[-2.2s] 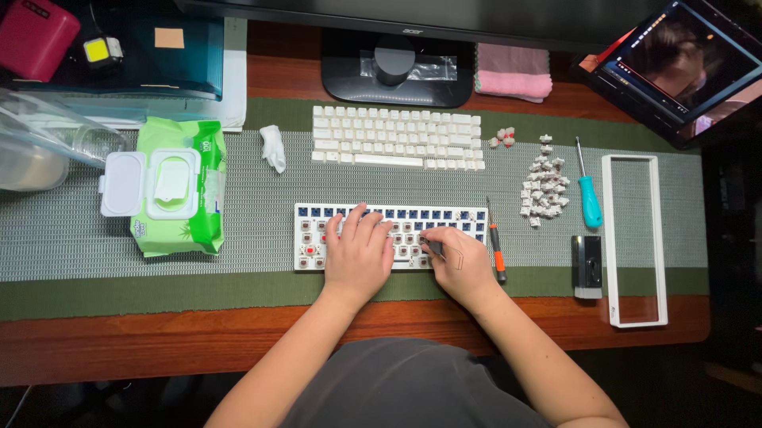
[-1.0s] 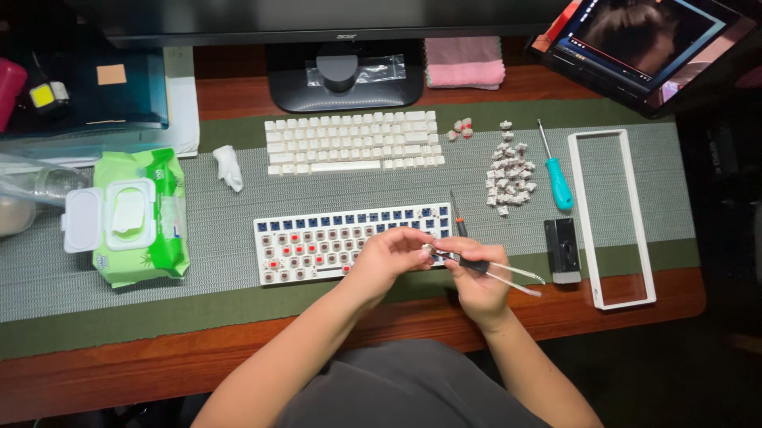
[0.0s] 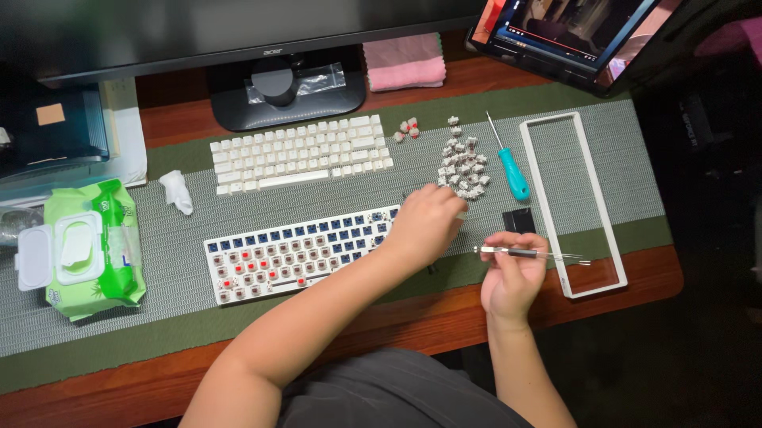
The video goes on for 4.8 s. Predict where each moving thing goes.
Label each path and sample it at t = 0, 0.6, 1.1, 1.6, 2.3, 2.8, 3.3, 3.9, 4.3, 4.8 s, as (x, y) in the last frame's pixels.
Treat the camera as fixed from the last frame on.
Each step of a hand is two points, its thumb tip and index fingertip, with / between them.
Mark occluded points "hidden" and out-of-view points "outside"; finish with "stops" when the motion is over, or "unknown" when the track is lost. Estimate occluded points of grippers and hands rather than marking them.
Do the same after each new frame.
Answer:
switch puller with wire loop: (522, 252) (505, 250) (440, 255) (416, 288) (402, 276) (401, 272) (431, 263) (472, 255) (491, 252) (517, 245)
white keyboard switch with brown stem: hidden hidden hidden (383, 270) (383, 270) (383, 269) (392, 259) (426, 252) (444, 243) hidden
left hand: (460, 222)/(460, 212) (456, 215)/(463, 205) (349, 258)/(344, 241) (368, 277)/(351, 243) (367, 277)/(349, 242) (368, 275)/(351, 241) (371, 269)/(353, 240) (429, 258)/(430, 246) (442, 249)/(443, 237) (477, 208)/(484, 204)
right hand: (501, 248)/(520, 237) (484, 249)/(494, 241) (426, 259)/(433, 248) (399, 282)/(398, 276) (392, 277)/(387, 263) (390, 269)/(391, 262) (405, 261)/(428, 251) (466, 256)/(472, 248) (484, 250)/(489, 243) (505, 241)/(512, 235)

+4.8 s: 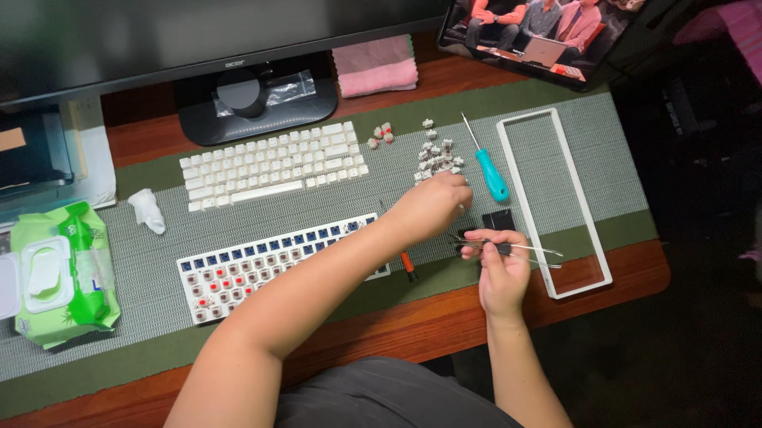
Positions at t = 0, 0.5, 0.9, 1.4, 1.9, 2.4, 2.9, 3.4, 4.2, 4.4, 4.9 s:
switch puller with wire loop: (500, 247) (466, 250) (388, 293) (378, 295) (368, 290) (378, 283) (375, 289) (378, 289) (382, 282) (380, 287) (367, 290)
left hand: (458, 211)/(466, 207) (402, 206)/(407, 199) (325, 275)/(315, 272) (342, 297)/(324, 264) stops
right hand: (489, 244)/(495, 237) (448, 252)/(460, 241) (375, 296)/(381, 285) (364, 294)/(366, 283) (356, 291)/(350, 280) (363, 282)/(364, 275) (362, 282)/(364, 280) (363, 283)/(368, 281) (367, 285)/(369, 275) (365, 288)/(366, 277) (360, 288)/(356, 283)

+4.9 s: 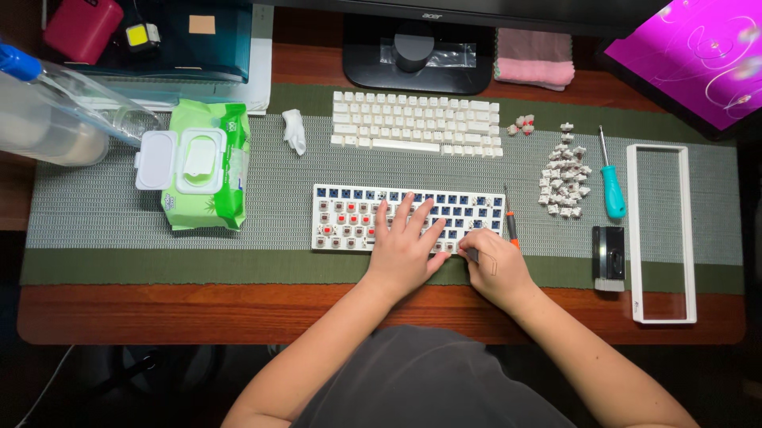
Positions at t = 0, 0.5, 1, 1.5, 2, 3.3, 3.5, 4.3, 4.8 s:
switch puller with wire loop: (473, 256) (471, 260) (525, 247) (489, 238) (489, 234) (552, 241) (516, 248) (473, 260) (468, 256)
keyboard switch with red stem: (461, 248) (451, 257) (480, 244) (442, 237) (443, 235) (514, 150) (525, 137) stops
left hand: (444, 255)/(441, 222) (444, 255)/(441, 222) (447, 253)/(450, 233) (436, 244)/(439, 232) (442, 243)/(440, 230) (516, 149)/(521, 146) (489, 181)/(495, 180) (428, 249)/(428, 213) (429, 248)/(428, 213)
right hand: (462, 253)/(465, 246) (457, 263)/(466, 259) (495, 250)/(517, 238) (469, 237)/(470, 231) (479, 235)/(474, 233) (531, 244)/(535, 230) (493, 248)/(489, 237) (455, 257)/(461, 243) (451, 254)/(455, 244)

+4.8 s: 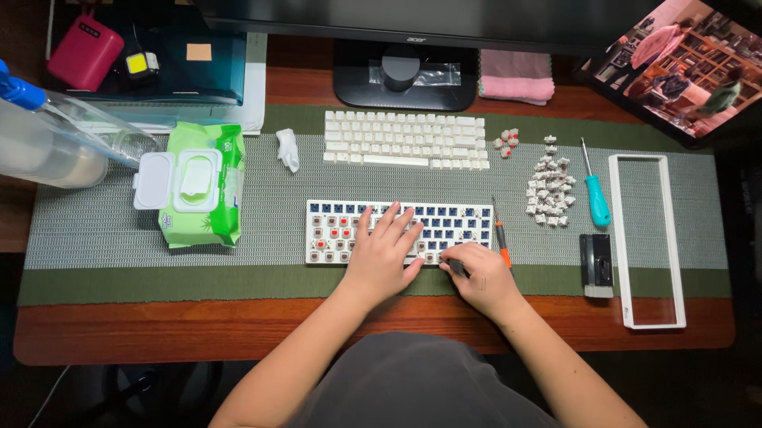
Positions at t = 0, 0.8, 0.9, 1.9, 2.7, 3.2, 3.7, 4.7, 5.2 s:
switch puller with wire loop: (458, 267) (479, 249) (499, 245) (574, 253) (549, 249) (462, 276) (454, 279) (450, 265) (480, 266)
white keyboard switch with brown stem: (442, 259) (454, 246) (459, 243) (525, 221) (532, 169) hidden hidden hidden hidden
left hand: (421, 260)/(419, 226) (428, 259)/(425, 225) (445, 259)/(442, 229) (523, 227)/(522, 219) (511, 174)/(525, 167) (399, 236)/(404, 227) (399, 239)/(403, 227) (398, 241)/(403, 228) (420, 252)/(423, 235)
right hand: (442, 266)/(446, 255) (461, 249)/(459, 242) (473, 247)/(473, 237) (559, 245)/(550, 240) (526, 248)/(527, 234) (441, 273)/(449, 263) (435, 270)/(448, 265) (434, 262)/(441, 253) (454, 266)/(469, 254)

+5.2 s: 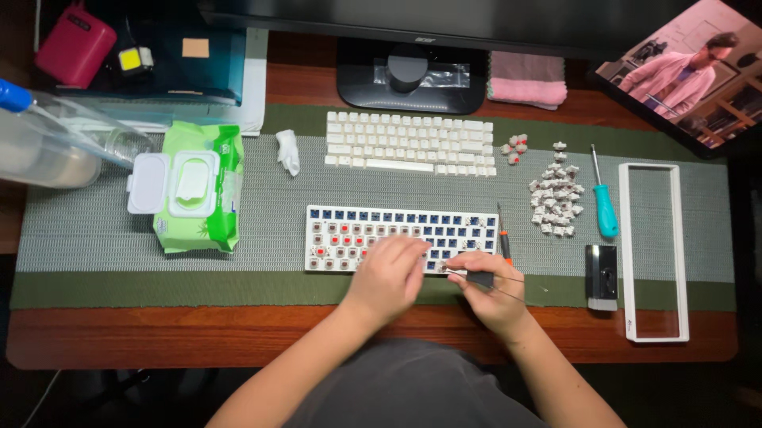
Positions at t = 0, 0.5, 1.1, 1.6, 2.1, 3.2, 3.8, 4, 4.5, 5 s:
switch puller with wire loop: (480, 278) (519, 261) (562, 250) (571, 251) (571, 251) (457, 258) (453, 254) (443, 255) (446, 255) (437, 254)
white keyboard switch with brown stem: (444, 270) (477, 251) (523, 232) (518, 227) hidden hidden hidden hidden hidden hidden
left hand: (418, 261)/(421, 244) (471, 255)/(472, 245) (523, 235)/(524, 225) (518, 226)/(518, 220) (530, 172)/(544, 167) (392, 296)/(415, 214) (397, 271)/(411, 201) (411, 274)/(400, 213) (410, 267)/(396, 216) (409, 265)/(397, 213)
right hand: (452, 277)/(469, 266) (506, 258)/(509, 252) (563, 249)/(558, 242) (571, 253)/(566, 245) (571, 246)/(566, 241) (448, 266)/(458, 251) (445, 258)/(454, 247) (435, 260)/(441, 248) (432, 254)/(435, 243) (424, 251)/(427, 239)

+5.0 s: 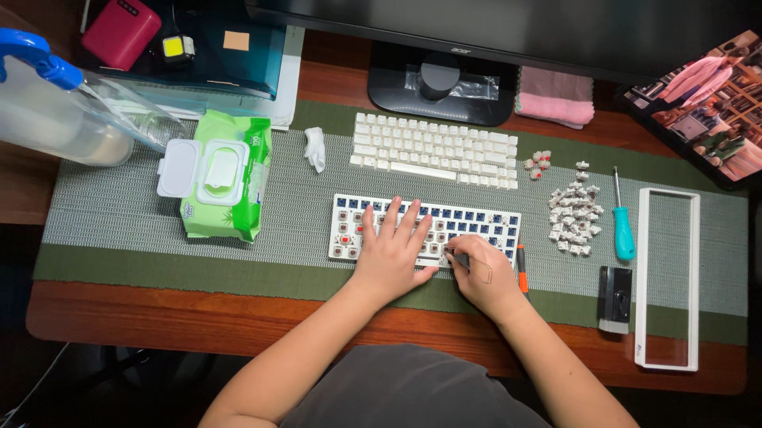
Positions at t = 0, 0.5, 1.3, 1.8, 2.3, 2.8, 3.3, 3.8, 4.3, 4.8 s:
switch puller with wire loop: (463, 259) (468, 255) (550, 270) (605, 269) (593, 265) (534, 263) (466, 276) (457, 263) (458, 259) (482, 266)
white keyboard switch with brown stem: (449, 250) (453, 250) (500, 257) (548, 205) hidden hidden hidden hidden hidden hidden
left hand: (432, 269)/(426, 217) (434, 268)/(428, 217) (493, 259)/(494, 251) (541, 210)/(547, 202) (542, 191)/(549, 190) (464, 216)/(478, 207) (434, 269)/(423, 227) (432, 269)/(424, 227) (435, 269)/(424, 226) (439, 270)/(436, 231)
right hand: (449, 256)/(454, 244) (453, 252)/(462, 241) (523, 268)/(543, 263) (584, 261)/(600, 257) (574, 259)/(587, 253) (517, 268)/(528, 255) (450, 272)/(456, 261) (443, 263)/(445, 247) (448, 258)/(452, 250) (470, 265)/(477, 256)

